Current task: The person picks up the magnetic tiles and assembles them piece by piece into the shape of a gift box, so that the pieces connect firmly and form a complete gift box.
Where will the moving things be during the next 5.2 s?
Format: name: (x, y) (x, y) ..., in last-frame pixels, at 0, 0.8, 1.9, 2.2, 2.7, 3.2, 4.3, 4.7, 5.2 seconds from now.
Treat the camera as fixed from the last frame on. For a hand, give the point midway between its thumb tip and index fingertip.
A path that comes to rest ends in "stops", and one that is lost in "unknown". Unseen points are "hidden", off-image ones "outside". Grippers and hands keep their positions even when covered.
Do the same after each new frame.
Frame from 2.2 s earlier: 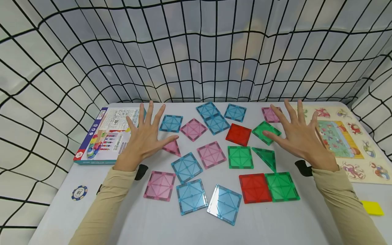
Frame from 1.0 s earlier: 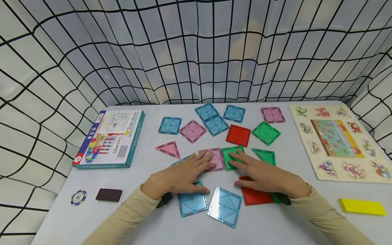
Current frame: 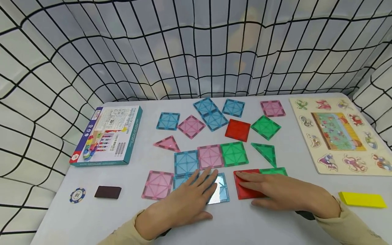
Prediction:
blue square magnetic tile: (183, 184) (192, 188) (186, 187) stops
red square magnetic tile: (248, 184) (240, 181) (237, 184) stops
green square magnetic tile: (274, 176) (264, 180) (260, 182) stops
pink square magnetic tile: (158, 185) (158, 185) (163, 189) (160, 188) (160, 189) (154, 178) (267, 146) (259, 152) (261, 160)
left hand: (209, 199) (205, 184) (169, 184) (159, 189) (158, 190) (154, 178) (199, 180) (187, 185) (188, 182)
right hand: (235, 192) (233, 180) (235, 176) (224, 178) (224, 178) (223, 178) (267, 137) (258, 143) (250, 146)

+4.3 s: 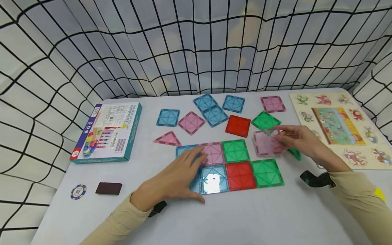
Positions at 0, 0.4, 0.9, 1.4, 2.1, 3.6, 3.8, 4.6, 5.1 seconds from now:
pink square magnetic tile: (267, 142) (259, 148) (261, 156) (258, 159) stops
red square magnetic tile: (238, 126) (238, 126) (238, 126) (235, 127) (232, 134) stops
pink square magnetic tile: (191, 122) (191, 122) (191, 122) (191, 122) (191, 122) (196, 130) (199, 133) (211, 136) (211, 136)
blue square magnetic tile: (205, 103) (205, 103) (205, 103) (205, 103) (205, 103) (205, 103) (205, 103) (199, 99) (196, 103)
blue square magnetic tile: (215, 116) (215, 116) (215, 116) (215, 116) (215, 116) (215, 116) (215, 116) (207, 110) (205, 113)
left hand: (199, 177) (187, 181) (189, 178) unknown
right hand: (267, 133) (258, 139) (250, 142) (225, 141) (227, 150) (206, 124) (205, 123) (204, 121) (200, 123)

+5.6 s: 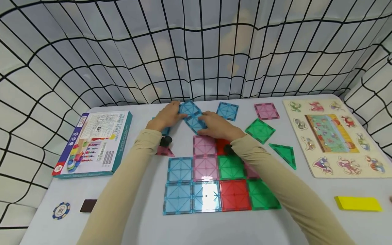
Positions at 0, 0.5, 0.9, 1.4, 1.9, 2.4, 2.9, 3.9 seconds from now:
blue square magnetic tile: (189, 110) (187, 111) (187, 110) (182, 95) (198, 202) (209, 229) (209, 235) (208, 232)
left hand: (176, 108) (178, 107) (177, 109) (172, 93) (191, 189) (204, 217) (206, 235) (188, 200)

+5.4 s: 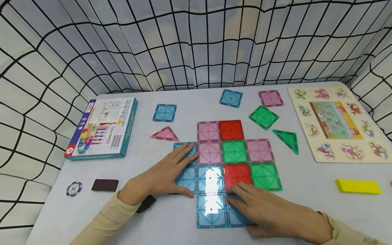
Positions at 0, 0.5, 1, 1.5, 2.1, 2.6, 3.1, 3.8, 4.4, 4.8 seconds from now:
right hand: (226, 215) (222, 199) (215, 168) (214, 168) (214, 168) (214, 167) (213, 167) (241, 158) (252, 159) (253, 161)

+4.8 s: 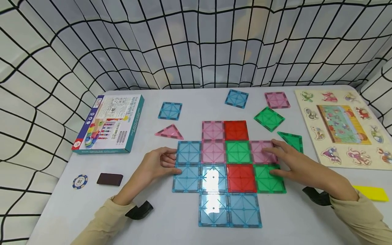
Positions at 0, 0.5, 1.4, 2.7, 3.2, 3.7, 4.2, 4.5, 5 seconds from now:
blue square magnetic tile: (189, 152) (189, 152) (189, 152) (199, 146) stops
blue square magnetic tile: (186, 178) (187, 178) (186, 178) (197, 176) stops
blue square magnetic tile: (214, 210) (214, 210) (214, 210) (214, 210) (213, 208) (211, 190) stops
blue square magnetic tile: (244, 210) (244, 210) (244, 210) (244, 210) (236, 211) (240, 191) (245, 191) stops
left hand: (171, 161) (171, 164) (164, 156) (190, 156) stops
right hand: (258, 162) (242, 159) (207, 174) (213, 205) (215, 205) (218, 189) (236, 165) (260, 154) (264, 143)

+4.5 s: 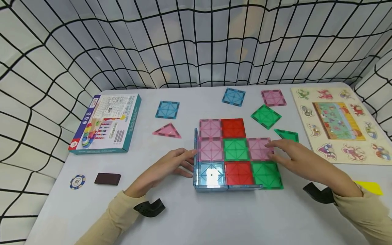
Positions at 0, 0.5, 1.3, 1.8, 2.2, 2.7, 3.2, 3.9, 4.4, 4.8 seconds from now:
green square magnetic tile: (267, 175) (267, 175) (265, 172) (257, 170) stops
pink square magnetic tile: (260, 149) (261, 150) (258, 145) (251, 143) stops
left hand: (189, 156) (189, 155) (188, 155) (189, 155) (187, 143) (187, 125) (188, 124) (195, 128) (202, 128) (203, 126)
right hand: (257, 151) (262, 141) (256, 145) (246, 145) (245, 128) (243, 119) (245, 118) (237, 127) stops

